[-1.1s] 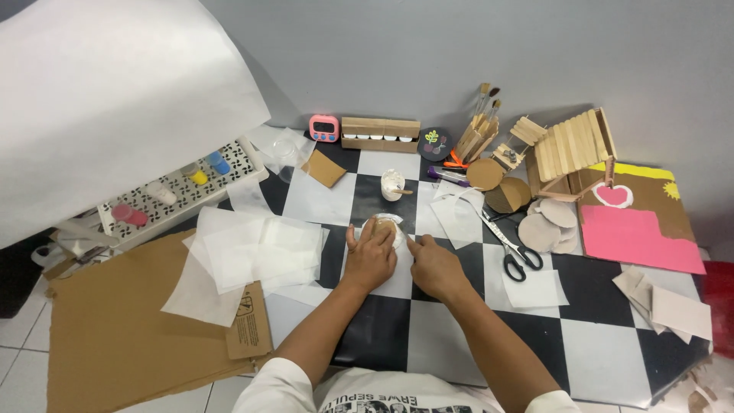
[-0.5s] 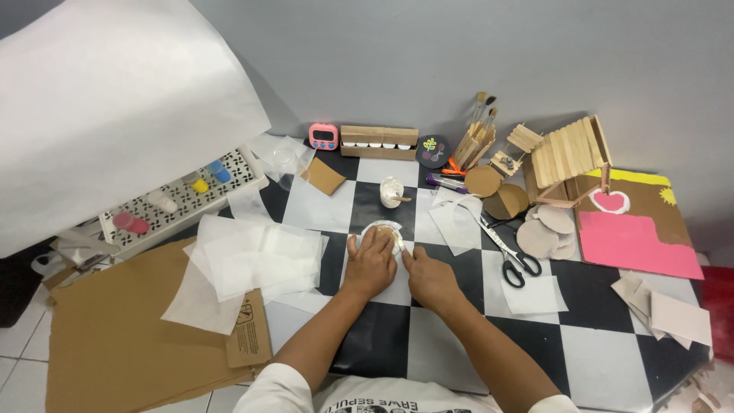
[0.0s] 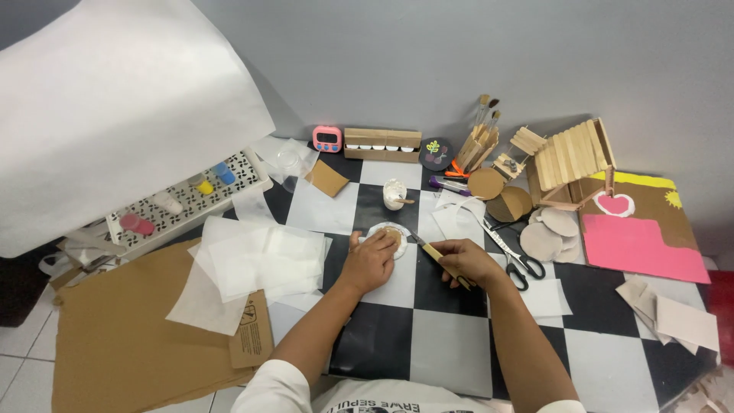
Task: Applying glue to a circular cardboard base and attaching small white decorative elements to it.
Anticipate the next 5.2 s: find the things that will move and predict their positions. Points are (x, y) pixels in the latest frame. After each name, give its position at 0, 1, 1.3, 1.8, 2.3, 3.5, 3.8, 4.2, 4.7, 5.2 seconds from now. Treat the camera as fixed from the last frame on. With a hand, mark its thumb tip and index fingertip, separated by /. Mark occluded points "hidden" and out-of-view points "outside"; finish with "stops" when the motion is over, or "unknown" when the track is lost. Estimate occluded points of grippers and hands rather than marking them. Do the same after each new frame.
yellowish craft knife: (438, 256) (425, 261) (441, 259) (429, 259) (419, 255) (432, 258) (420, 254) (419, 253) (438, 253) (431, 258)
right hand: (443, 265)/(433, 250) (431, 268)/(420, 258) (449, 269)/(438, 254) (431, 265)/(423, 249) (426, 265)/(417, 253) (437, 265)/(428, 250) (432, 269)/(421, 255) (430, 267)/(418, 253) (444, 264)/(437, 249) (434, 264)/(426, 249)

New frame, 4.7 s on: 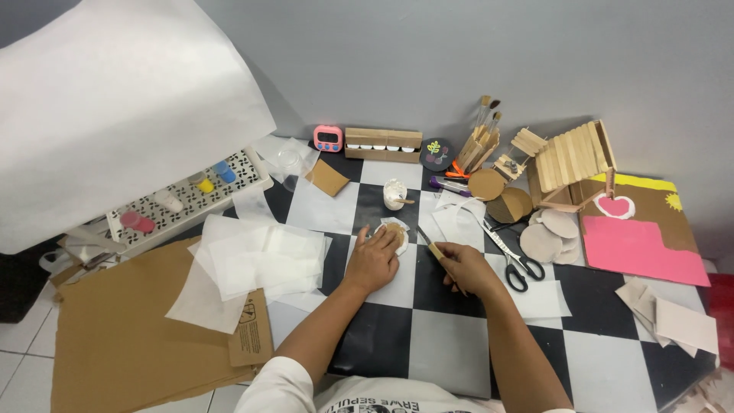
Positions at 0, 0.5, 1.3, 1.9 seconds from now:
yellowish craft knife: (437, 252) (429, 257) (418, 250) (435, 255)
right hand: (443, 263)/(435, 248) (432, 263)/(424, 248) (431, 264)/(418, 252) (443, 264)/(436, 250)

